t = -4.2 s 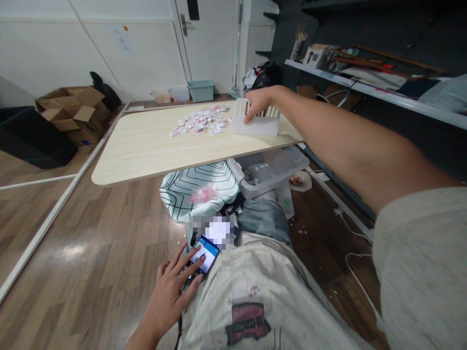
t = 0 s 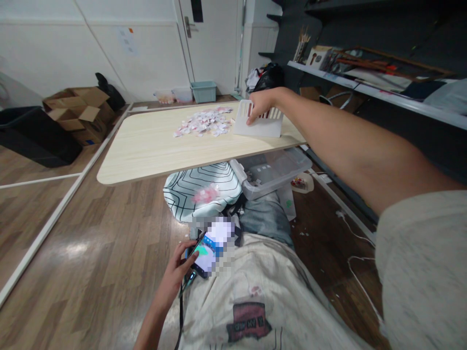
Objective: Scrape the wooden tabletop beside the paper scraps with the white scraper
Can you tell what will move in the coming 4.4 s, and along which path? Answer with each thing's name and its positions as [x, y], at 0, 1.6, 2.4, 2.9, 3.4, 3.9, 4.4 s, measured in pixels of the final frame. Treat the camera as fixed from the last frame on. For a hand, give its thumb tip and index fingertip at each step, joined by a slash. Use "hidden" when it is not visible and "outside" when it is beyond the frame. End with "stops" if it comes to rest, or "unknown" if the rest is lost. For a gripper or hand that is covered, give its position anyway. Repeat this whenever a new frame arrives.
left hand: [196, 248]/[197, 244] [196, 247]/[198, 244] [200, 258]/[196, 244] [198, 256]/[197, 243] unknown
right hand: [249, 123]/[250, 114] [249, 123]/[251, 114] [249, 123]/[251, 114] [250, 123]/[252, 115] [243, 128]/[246, 115] stops

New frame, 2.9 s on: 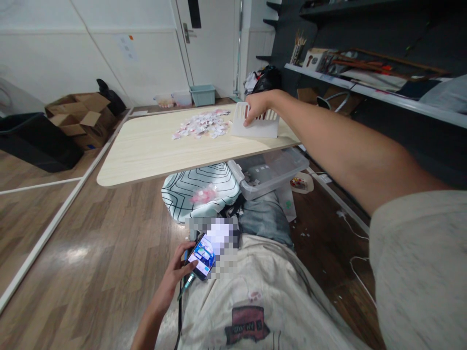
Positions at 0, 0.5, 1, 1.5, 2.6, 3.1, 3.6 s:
right hand: [247, 125]/[248, 117] [241, 130]/[243, 118] [239, 131]/[242, 116] [241, 128]/[245, 115] [243, 133]/[245, 120] [241, 135]/[242, 123] [237, 135]/[238, 121]

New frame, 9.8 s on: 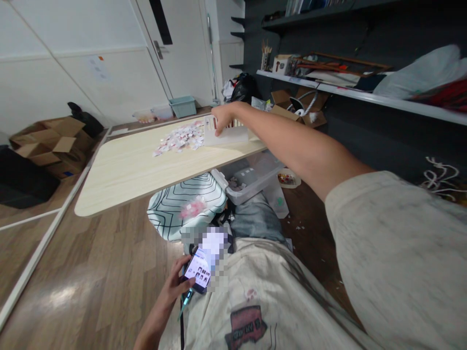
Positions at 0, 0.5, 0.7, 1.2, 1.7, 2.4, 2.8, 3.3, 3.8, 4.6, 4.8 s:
left hand: [193, 275]/[191, 259] [195, 283]/[191, 259] [195, 283]/[191, 258] [195, 279]/[191, 259] [190, 277]/[190, 259] [191, 269]/[192, 258] [199, 270]/[193, 258] [202, 263]/[195, 257] [192, 268]/[198, 258] [142, 165]/[140, 165] [142, 165]/[139, 165]
right hand: [216, 137]/[218, 128] [216, 136]/[217, 127] [216, 137]/[218, 127] [216, 138]/[217, 127] [216, 138]/[218, 127] [218, 136]/[221, 124] [217, 137]/[219, 125] [216, 137]/[218, 127] [216, 139]/[216, 128] [211, 140]/[210, 132] [210, 140]/[208, 132]

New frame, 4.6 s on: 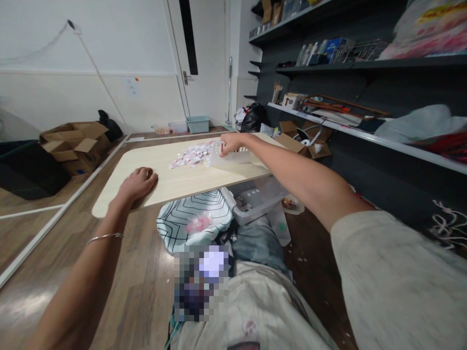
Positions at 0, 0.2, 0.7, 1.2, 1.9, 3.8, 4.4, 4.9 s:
white slotted plastic scraper: [230, 155] [229, 154] [231, 162] [252, 157] [248, 163] hidden [247, 158] [254, 160]
right hand: [223, 160]/[222, 152] [222, 160]/[221, 153] [233, 167]/[237, 160] [242, 163]/[245, 155] [247, 171]/[251, 163] unknown

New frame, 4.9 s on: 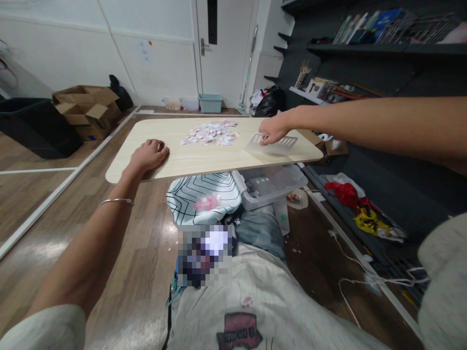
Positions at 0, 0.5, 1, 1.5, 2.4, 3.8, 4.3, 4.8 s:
white slotted plastic scraper: [270, 146] [269, 146] [273, 144] [277, 142] [264, 135] [261, 146] [261, 145] [262, 150]
right hand: [253, 139]/[265, 137] [254, 148]/[266, 143] [260, 136]/[264, 137] [266, 139]/[272, 140] [271, 133]/[276, 126] [266, 139]/[259, 132] [268, 137]/[261, 130] [268, 140]/[259, 136]

